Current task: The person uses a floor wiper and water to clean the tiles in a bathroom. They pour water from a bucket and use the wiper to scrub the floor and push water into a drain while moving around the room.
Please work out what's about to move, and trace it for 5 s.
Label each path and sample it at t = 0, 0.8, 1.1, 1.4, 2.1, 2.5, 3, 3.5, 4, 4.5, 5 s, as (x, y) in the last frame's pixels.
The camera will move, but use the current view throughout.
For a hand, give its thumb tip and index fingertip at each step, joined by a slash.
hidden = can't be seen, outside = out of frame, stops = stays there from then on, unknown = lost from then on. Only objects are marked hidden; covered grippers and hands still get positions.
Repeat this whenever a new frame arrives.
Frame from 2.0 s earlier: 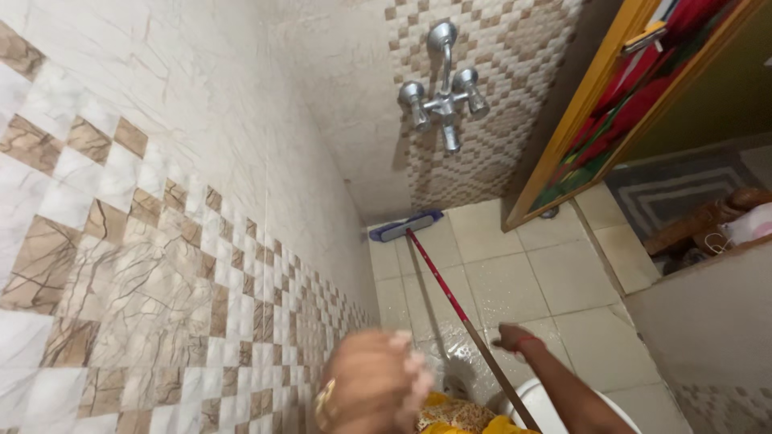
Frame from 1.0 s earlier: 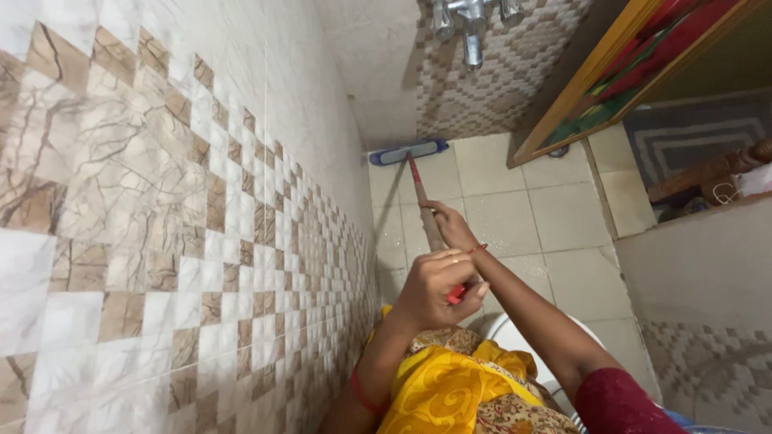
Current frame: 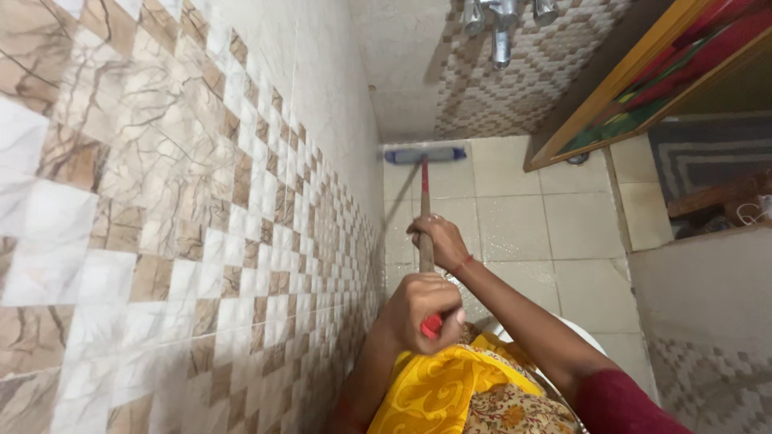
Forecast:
floor wiper with blue head and long red and wood handle: (425, 200) (443, 214) (465, 188) (489, 190) (490, 183) (464, 201) (437, 184) (419, 244) (431, 234) (432, 211) (453, 227)
left hand: (457, 317)/(442, 317) (496, 353)/(474, 351) (533, 308)/(514, 307) (597, 334)/(571, 332) (577, 299)/(561, 302) (547, 357)/(519, 359) (468, 258)/(458, 264) (457, 359)/(442, 363) (513, 350)/(500, 357) (473, 310)/(461, 313) (540, 351)/(516, 355)
right hand: (415, 238)/(411, 232) (429, 247)/(427, 246) (458, 226)/(454, 222) (487, 233)/(484, 230) (480, 218)/(478, 218) (453, 238)/(452, 239) (432, 223)/(435, 225) (415, 284)/(412, 284) (436, 271)/(432, 271) (426, 246)/(422, 247) (452, 258)/(443, 262)

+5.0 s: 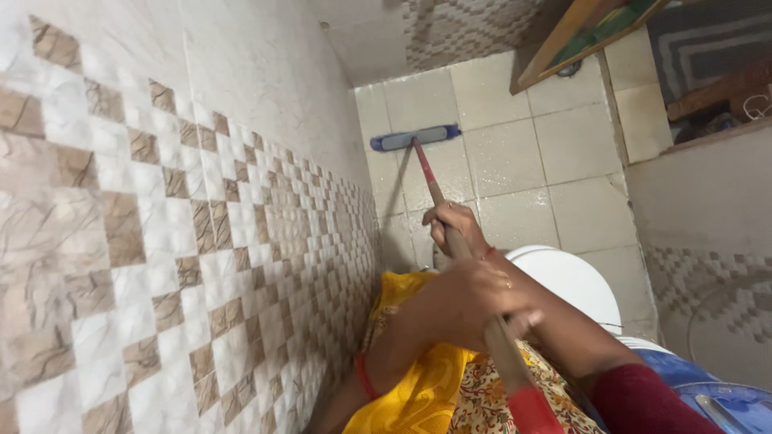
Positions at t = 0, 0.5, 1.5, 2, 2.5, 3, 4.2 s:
floor wiper with blue head and long red and wood handle: (432, 184) (441, 139) (471, 135) (428, 179) (414, 158) (398, 204) (425, 149)
left hand: (531, 318)/(507, 322) (499, 244)/(483, 252) (539, 256)/(524, 255) (477, 302)/(464, 299) (435, 270)/(424, 269) (434, 342)/(404, 342) (471, 237)/(456, 238)
right hand: (437, 215)/(429, 221) (439, 181)/(437, 178) (472, 180)/(467, 177) (413, 213)/(409, 212) (405, 195)/(402, 194) (388, 232)/(383, 231) (420, 177)/(414, 173)

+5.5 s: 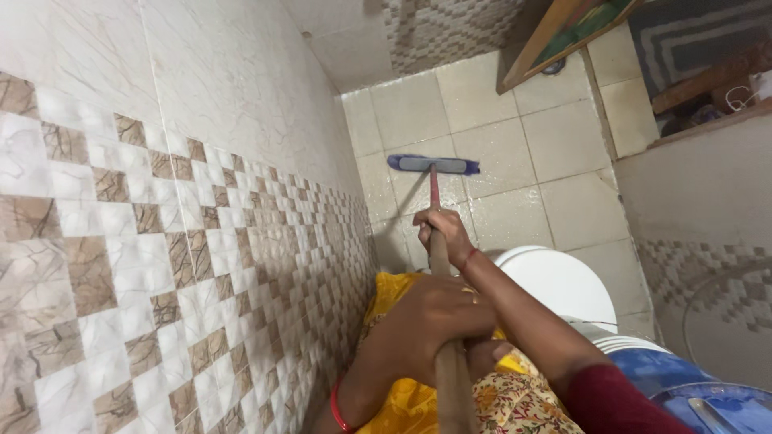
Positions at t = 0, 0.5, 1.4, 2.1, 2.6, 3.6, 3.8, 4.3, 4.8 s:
floor wiper with blue head and long red and wood handle: (434, 201) (418, 161) (362, 200) (369, 181) (376, 299) (392, 260) (402, 236) (423, 160) (430, 180)
left hand: (498, 344)/(472, 338) (482, 272)/(472, 279) (395, 313)/(386, 322) (389, 295)/(377, 292) outside (453, 424)/(419, 419) (473, 383)/(442, 378) (486, 276)/(462, 269) (464, 295)/(430, 289)
right hand: (423, 223)/(418, 220) (412, 190)/(415, 188) (360, 219)/(364, 221) (373, 205)/(367, 202) (363, 319)/(364, 316) (383, 270)/(391, 277) (395, 246)/(396, 249) (416, 191)/(422, 187) (402, 200)/(408, 203)

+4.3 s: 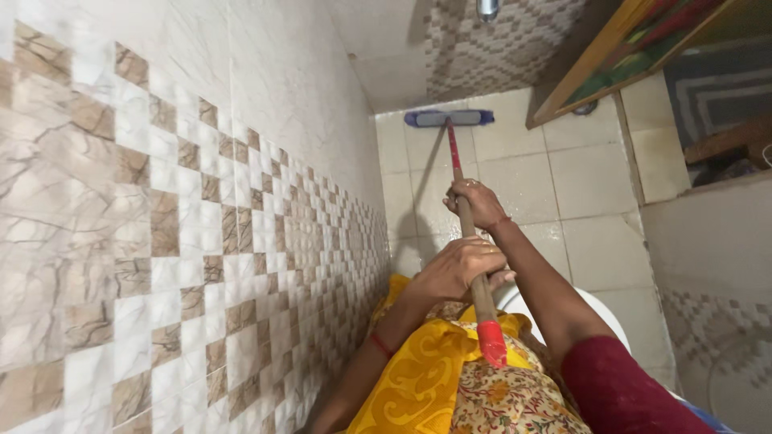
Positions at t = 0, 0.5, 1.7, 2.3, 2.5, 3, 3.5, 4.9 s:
floor wiper with blue head and long red and wood handle: (457, 169) (466, 184) (424, 171) (413, 205) (410, 205) (401, 154) (408, 222) (413, 170)
left hand: (514, 279)/(490, 272) (501, 280)/(467, 275) (465, 285)/(456, 288) (471, 369)/(438, 360) (476, 351)/(445, 351) (426, 246)/(420, 247) (442, 372)/(412, 365) (459, 292)/(443, 290)
right hand: (445, 200)/(451, 197) (432, 206)/(437, 210) (416, 197)/(409, 195) (407, 230)/(406, 237) (404, 232)/(401, 235) (397, 185)/(397, 176) (390, 259)/(398, 263) (402, 201)/(401, 200)

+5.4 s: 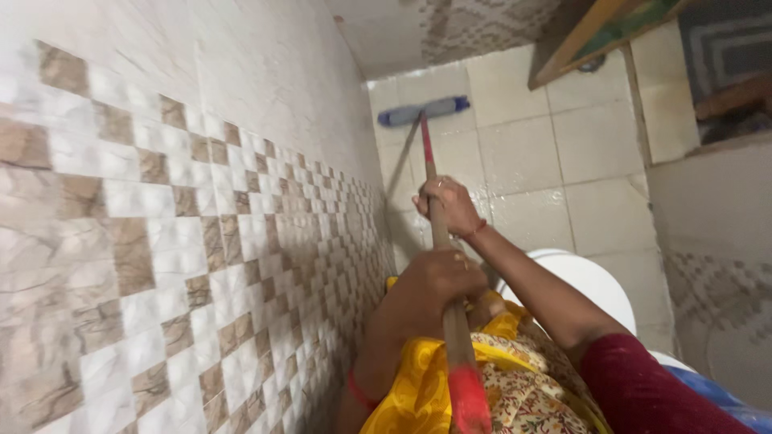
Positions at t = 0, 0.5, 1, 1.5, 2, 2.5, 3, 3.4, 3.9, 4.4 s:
floor wiper with blue head and long red and wood handle: (429, 164) (440, 216) (435, 147) (453, 207) (437, 156) (444, 207) (419, 150) (425, 178) (415, 167) (416, 173)
left hand: (491, 310)/(468, 299) (488, 411)/(458, 407) (474, 264)/(468, 264) (591, 407)/(544, 391) (471, 243)/(465, 242) (518, 300)/(507, 304) (446, 220)/(443, 219) (485, 269)/(478, 271) (450, 247)/(443, 250) (472, 247)/(461, 255)
right hand: (417, 200)/(426, 201) (405, 243)/(409, 250) (430, 180)/(430, 176) (450, 227)/(455, 236) (441, 189)/(434, 185) (437, 228)/(446, 234) (418, 169)/(415, 168) (423, 200)/(423, 199) (404, 197)/(407, 198) (412, 203)/(422, 209)

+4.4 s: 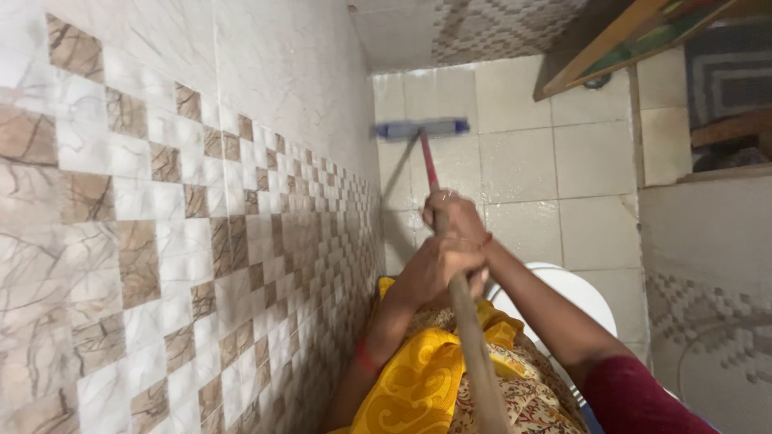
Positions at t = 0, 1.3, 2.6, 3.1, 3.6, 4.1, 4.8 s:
floor wiper with blue head and long red and wood handle: (433, 183) (493, 169) (612, 22) outside (658, 19) (618, 57) (671, 90)
wood-framed door with floral panel: (633, 39) (633, 39) outside outside outside outside outside
left hand: (487, 272)/(474, 278) (555, 257)/(531, 252) (627, 83)/(605, 94) (687, 51)/(658, 68) (705, 95)/(681, 100) (714, 97)/(699, 99) (770, 153)/(743, 158)
right hand: (423, 211)/(433, 218) (472, 197)/(475, 197) (634, 17)/outside outside outside (599, 107)/(592, 82) (634, 117)/(620, 110)

